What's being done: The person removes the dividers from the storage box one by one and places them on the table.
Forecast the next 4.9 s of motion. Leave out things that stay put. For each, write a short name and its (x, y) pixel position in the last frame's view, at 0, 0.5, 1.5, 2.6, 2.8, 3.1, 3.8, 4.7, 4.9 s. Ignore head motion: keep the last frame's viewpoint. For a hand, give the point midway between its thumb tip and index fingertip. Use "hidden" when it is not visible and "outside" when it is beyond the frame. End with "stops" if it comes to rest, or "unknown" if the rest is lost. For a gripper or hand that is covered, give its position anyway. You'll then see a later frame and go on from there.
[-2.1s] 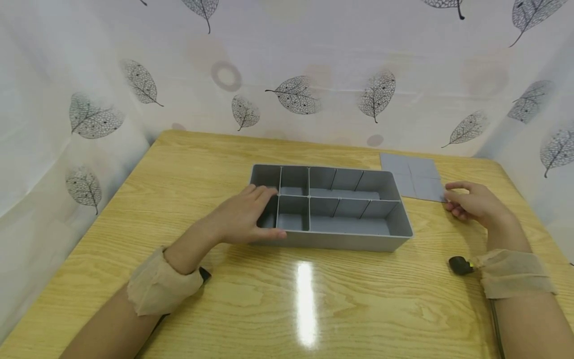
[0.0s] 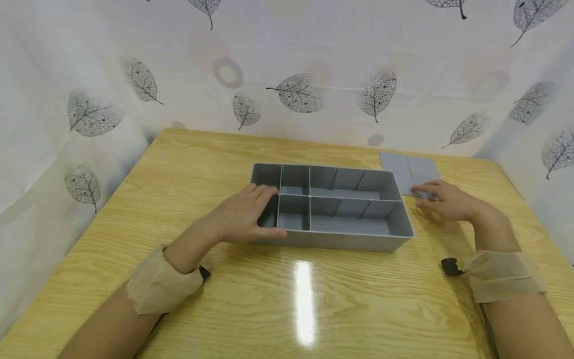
right hand: (415, 196) (425, 153) (311, 178) (309, 191) (308, 190) (307, 185) (312, 161) (310, 187) (309, 182)

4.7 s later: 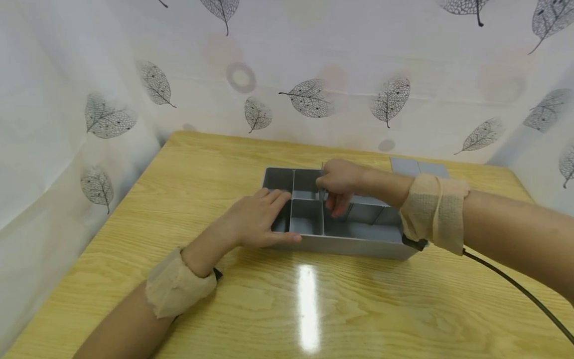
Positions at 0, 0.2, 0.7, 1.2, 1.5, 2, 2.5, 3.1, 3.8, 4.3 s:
gray plastic divider: (322, 181) (321, 177) (323, 176) (326, 161) (328, 162) (348, 134) (424, 124) (476, 136) (471, 169) (466, 175)
right hand: (323, 191) (322, 187) (321, 180) (325, 164) (327, 166) (346, 143) (427, 147) (472, 149) (474, 168) (470, 176)

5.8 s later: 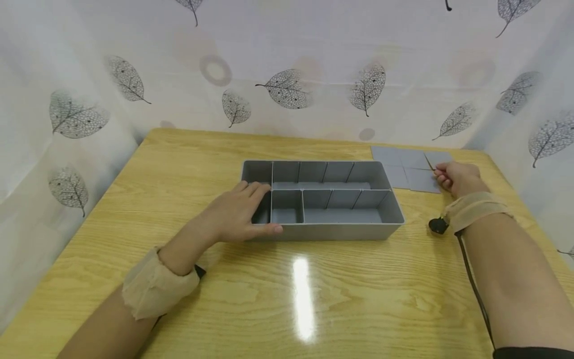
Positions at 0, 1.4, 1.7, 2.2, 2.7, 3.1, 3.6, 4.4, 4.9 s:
gray plastic divider: (302, 206) (302, 206) (302, 206) (302, 206) (303, 205) (303, 200) (304, 193) (315, 177) (364, 154)
right hand: (436, 167) (348, 165) (310, 196) (307, 218) (310, 213) (311, 207) (312, 195) (336, 175) (391, 159)

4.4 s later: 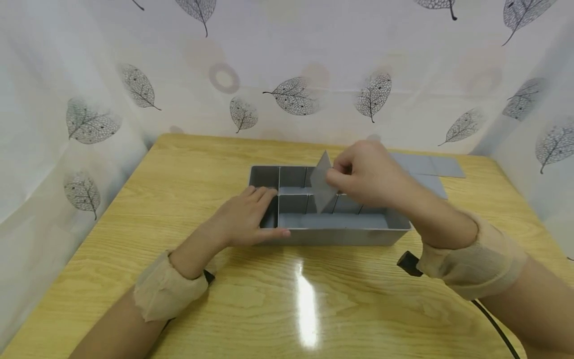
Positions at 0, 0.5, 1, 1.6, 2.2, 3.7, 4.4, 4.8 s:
gray plastic divider: (323, 182) (372, 159) (424, 136) (455, 140) (467, 171) (458, 186) stops
right hand: (344, 181) (398, 165) (438, 159) (467, 161) (482, 180) (487, 176) (395, 147) (321, 199)

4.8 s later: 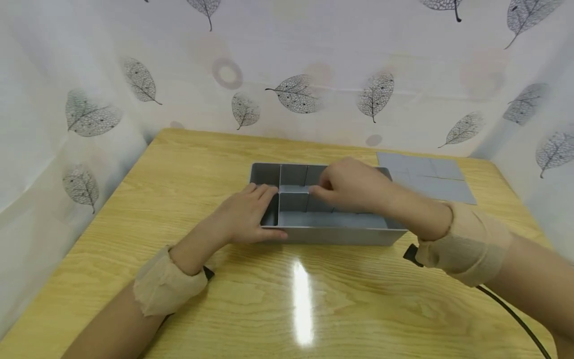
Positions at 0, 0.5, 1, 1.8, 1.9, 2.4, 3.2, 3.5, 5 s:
gray plastic divider: (278, 209) (279, 207) (280, 205) (278, 194) (277, 190) (275, 179) (359, 145) (409, 148) (423, 210)
right hand: (322, 198) (282, 225) (283, 219) (280, 205) (279, 201) (287, 186) (379, 168) (429, 172) (440, 223)

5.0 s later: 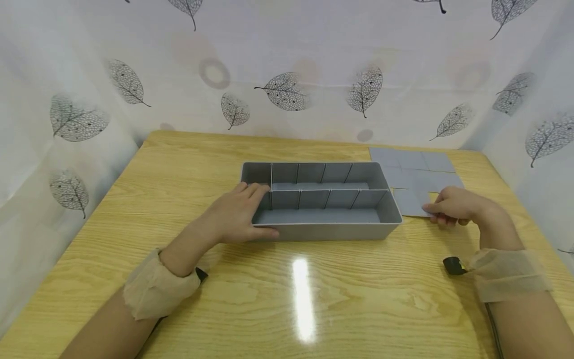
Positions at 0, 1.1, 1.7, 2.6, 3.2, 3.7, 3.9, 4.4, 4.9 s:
gray plastic divider: (271, 177) (271, 177) (271, 177) (267, 176) (267, 174) (264, 137) (273, 125) (392, 129) (463, 161)
right hand: (431, 216) (438, 206) (347, 181) (271, 185) (271, 185) (268, 140) (290, 127) (417, 149) (488, 182)

